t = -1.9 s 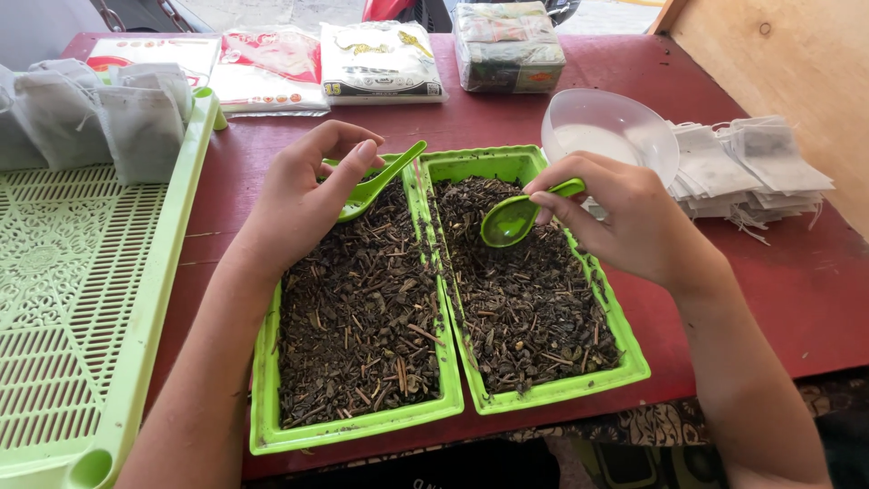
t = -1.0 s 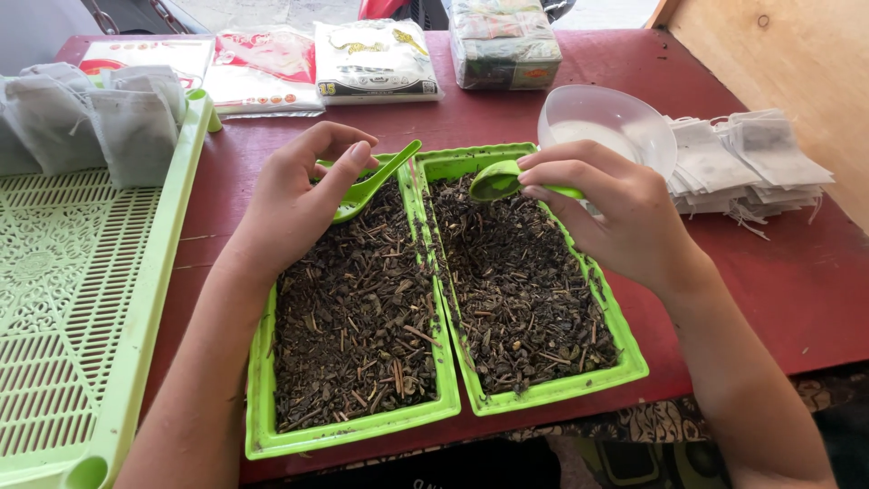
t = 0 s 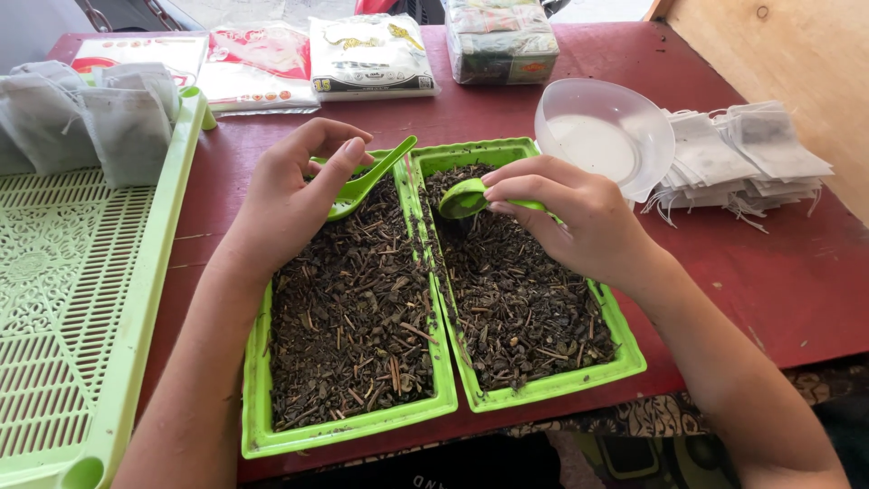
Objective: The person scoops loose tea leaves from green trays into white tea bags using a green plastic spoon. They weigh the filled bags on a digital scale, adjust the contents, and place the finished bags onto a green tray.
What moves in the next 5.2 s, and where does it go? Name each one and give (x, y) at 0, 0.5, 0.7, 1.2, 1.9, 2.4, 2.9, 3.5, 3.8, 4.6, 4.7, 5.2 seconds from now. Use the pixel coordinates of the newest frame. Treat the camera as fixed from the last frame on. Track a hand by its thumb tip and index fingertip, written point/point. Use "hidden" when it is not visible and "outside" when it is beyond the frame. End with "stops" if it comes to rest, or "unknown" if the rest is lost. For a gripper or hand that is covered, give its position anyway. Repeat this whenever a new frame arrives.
green plastic spoon: (483, 198) (507, 182) (508, 186) (497, 224) (502, 201) (511, 226) (508, 235) (498, 241) stops
white drawstring tea bag: (706, 149) (706, 149) (706, 149) (706, 149) (706, 149) (706, 149) (706, 149) (706, 149) (706, 149) (706, 149) (706, 149) (742, 127)
left hand: (360, 147)/(370, 145) (358, 147)/(369, 146) (358, 148)/(369, 147) (361, 149)/(369, 147) (361, 150)/(370, 149) (360, 150)/(368, 148) (359, 150)/(369, 148) (360, 151)/(370, 149) (363, 152)/(373, 147) (423, 208)/(440, 176) (558, 198)/(557, 173) (707, 133)/(708, 121)
right hand: (507, 206)/(492, 200) (529, 177)/(522, 172) (529, 177)/(523, 174) (511, 214)/(501, 205) (517, 189)/(514, 185) (530, 216)/(544, 205) (525, 232)/(514, 224) (539, 202)/(537, 198) (616, 141)/(621, 138) (724, 174)/(717, 176) (735, 165)/(729, 165) (789, 125)/(785, 123)

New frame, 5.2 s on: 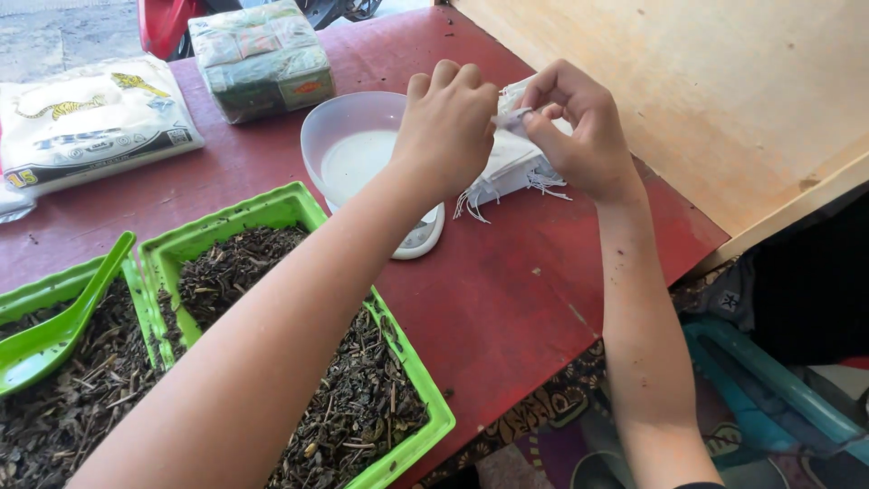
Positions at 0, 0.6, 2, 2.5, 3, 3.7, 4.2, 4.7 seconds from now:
white drawstring tea bag: (511, 114) (498, 109) (125, 269) (113, 293) (94, 298) (116, 308) (113, 287) (108, 255)
left hand: (487, 124)/(485, 112) (462, 107)/(446, 87) (112, 286)/(82, 292) (120, 319)/(119, 307) (79, 325)/(56, 328) (118, 323)/(89, 325) (112, 333)/(76, 302) (58, 307)/(32, 277)
right hand: (536, 112)/(531, 111) (555, 86)/(561, 78) (98, 307)/(83, 278) (142, 284)/(153, 264) (127, 307)/(100, 280) (125, 332)/(126, 316) (136, 328)/(128, 314) (147, 311)/(153, 299)

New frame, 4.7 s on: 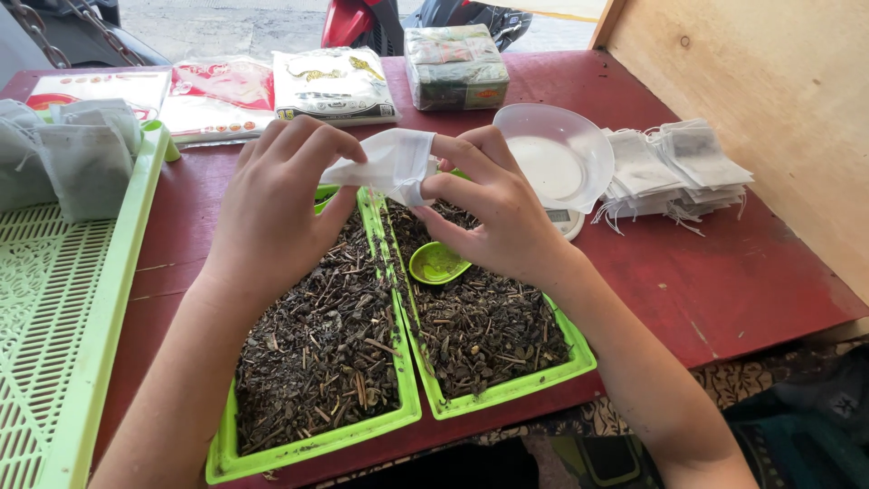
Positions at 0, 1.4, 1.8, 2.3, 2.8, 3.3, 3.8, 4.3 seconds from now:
white drawstring tea bag: (387, 164) (386, 165) (394, 173) (401, 183) (400, 187) (402, 170) (393, 187) (398, 180)
left hand: (351, 189)/(356, 162) (363, 165)/(359, 159) (384, 177)/(378, 172) (389, 185)/(393, 175) (377, 189)/(385, 172) (380, 177)/(372, 176) stops
right hand: (411, 205)/(420, 197) (435, 166)/(439, 163) (431, 175)/(434, 168) (426, 181)/(425, 172) (434, 166)/(440, 167) (441, 160)/(445, 164) (418, 190)/(416, 180) (423, 190)/(424, 174)

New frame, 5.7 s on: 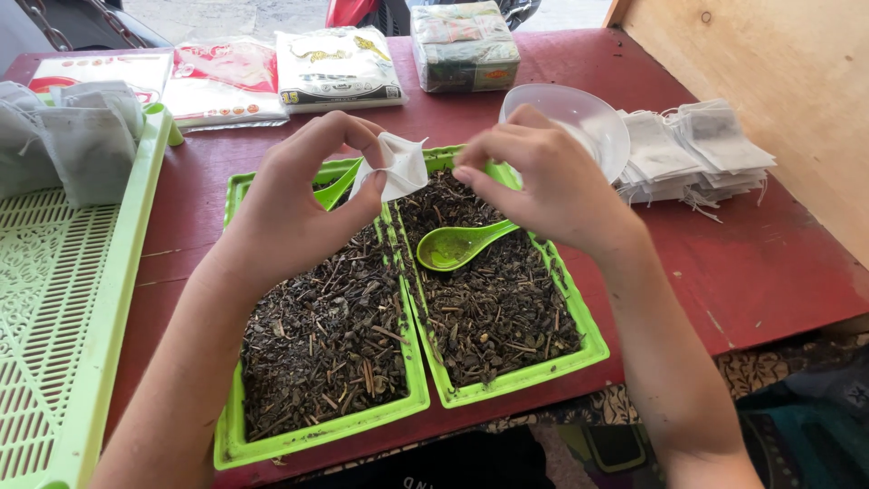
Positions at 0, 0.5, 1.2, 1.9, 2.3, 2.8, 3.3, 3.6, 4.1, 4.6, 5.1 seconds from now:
green plastic spoon: (474, 240) (475, 239) (477, 225) (442, 203) (440, 209) (481, 159) (463, 190) (463, 195) (468, 198) (474, 223) (480, 236)
white drawstring tea bag: (395, 167) (387, 167) (386, 167) (384, 165) stops
left hand: (379, 181)/(376, 165) (371, 181)/(370, 171) (367, 185)/(369, 172) (371, 179)/(369, 168) (365, 175)/(363, 160) (369, 177)/(366, 167) (362, 166)/(360, 158) stops
right hand: (457, 183)/(458, 169) (488, 245)/(498, 230) (495, 210)/(505, 207) (449, 199)/(461, 178) (447, 216)/(413, 138) (492, 160)/(502, 151) (468, 187)/(473, 183) (469, 188)/(476, 185) (480, 193)/(486, 187) (500, 214)/(494, 201) (490, 237)/(492, 231)

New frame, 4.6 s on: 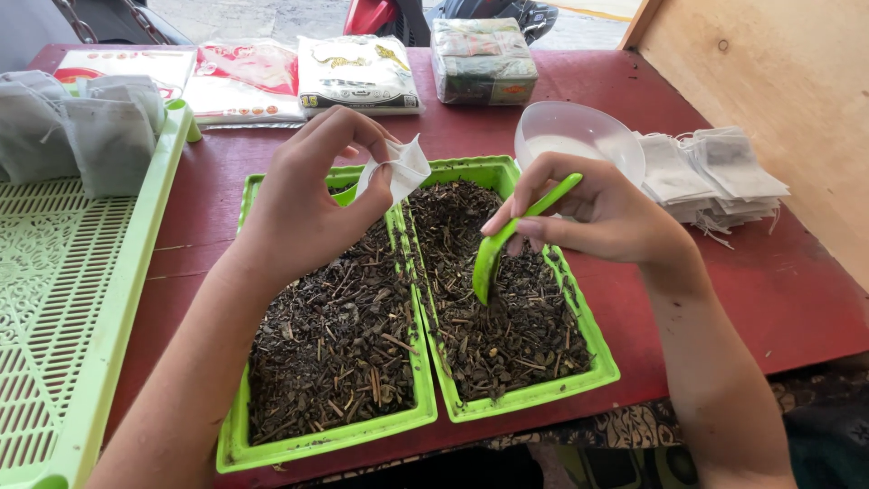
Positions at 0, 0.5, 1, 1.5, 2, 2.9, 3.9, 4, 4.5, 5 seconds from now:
green plastic spoon: (500, 239) (502, 254) (494, 234) (490, 185) (478, 194) (493, 224) (494, 229) (497, 223) (509, 206) (521, 178)
white drawstring tea bag: (402, 170) (405, 171) (405, 170) (407, 169) (403, 169) (404, 170) (409, 174) (410, 175) (411, 198) (412, 206)
left hand: (384, 173)/(384, 162) (385, 172)/(385, 163) (387, 172)/(387, 162) (388, 173)/(387, 163) (388, 174)/(386, 164) (388, 171)/(387, 163) (392, 177)/(392, 170) (393, 180)/(393, 172) (411, 205)/(412, 201) (424, 219)/(425, 215)
right hand: (521, 230)/(516, 217) (509, 252)/(512, 247) (507, 232)/(504, 224) (506, 190)/(498, 179) (498, 202)/(476, 186) (484, 210)/(482, 218) (492, 187)/(491, 179) (496, 180)/(496, 174) (520, 153)/(519, 153) (552, 123)/(559, 130)

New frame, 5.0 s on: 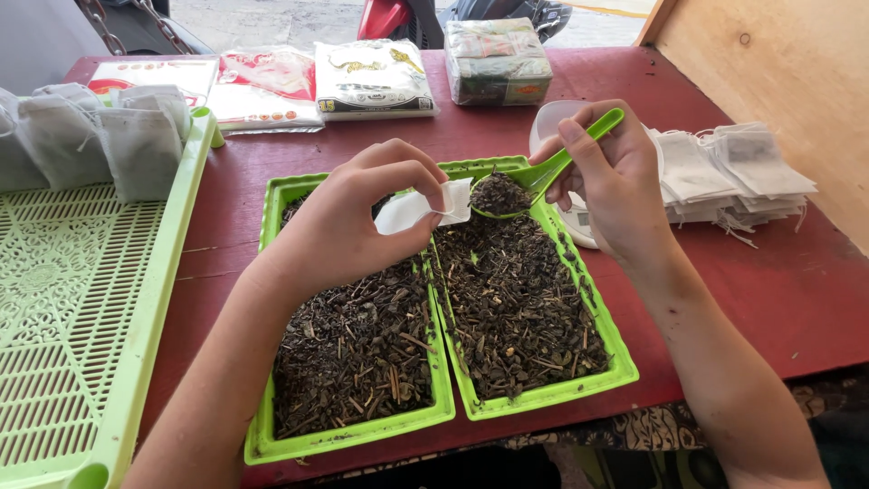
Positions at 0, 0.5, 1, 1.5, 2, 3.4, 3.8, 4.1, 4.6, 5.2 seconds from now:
green plastic spoon: (535, 178) (523, 182) (512, 190) (498, 195) (490, 194) (497, 185) (494, 183) (492, 169) (479, 173) (493, 174)
left hand: (439, 220)/(441, 216) (441, 223)/(444, 221) (441, 213)/(444, 211) (445, 211)/(448, 209) (456, 226)/(459, 228) (449, 205)/(460, 200) (452, 208)/(466, 205) (456, 230)/(470, 206) (456, 218)/(457, 207) (452, 211)/(452, 200)
right hand: (566, 123)/(572, 130) (549, 135)/(566, 140) (541, 148)/(558, 148) (511, 180)/(525, 163) (500, 180)/(499, 140) (513, 156)/(505, 138) (498, 166)/(494, 124) (505, 164)/(506, 93) (491, 184)/(487, 125) (517, 184)/(516, 148)

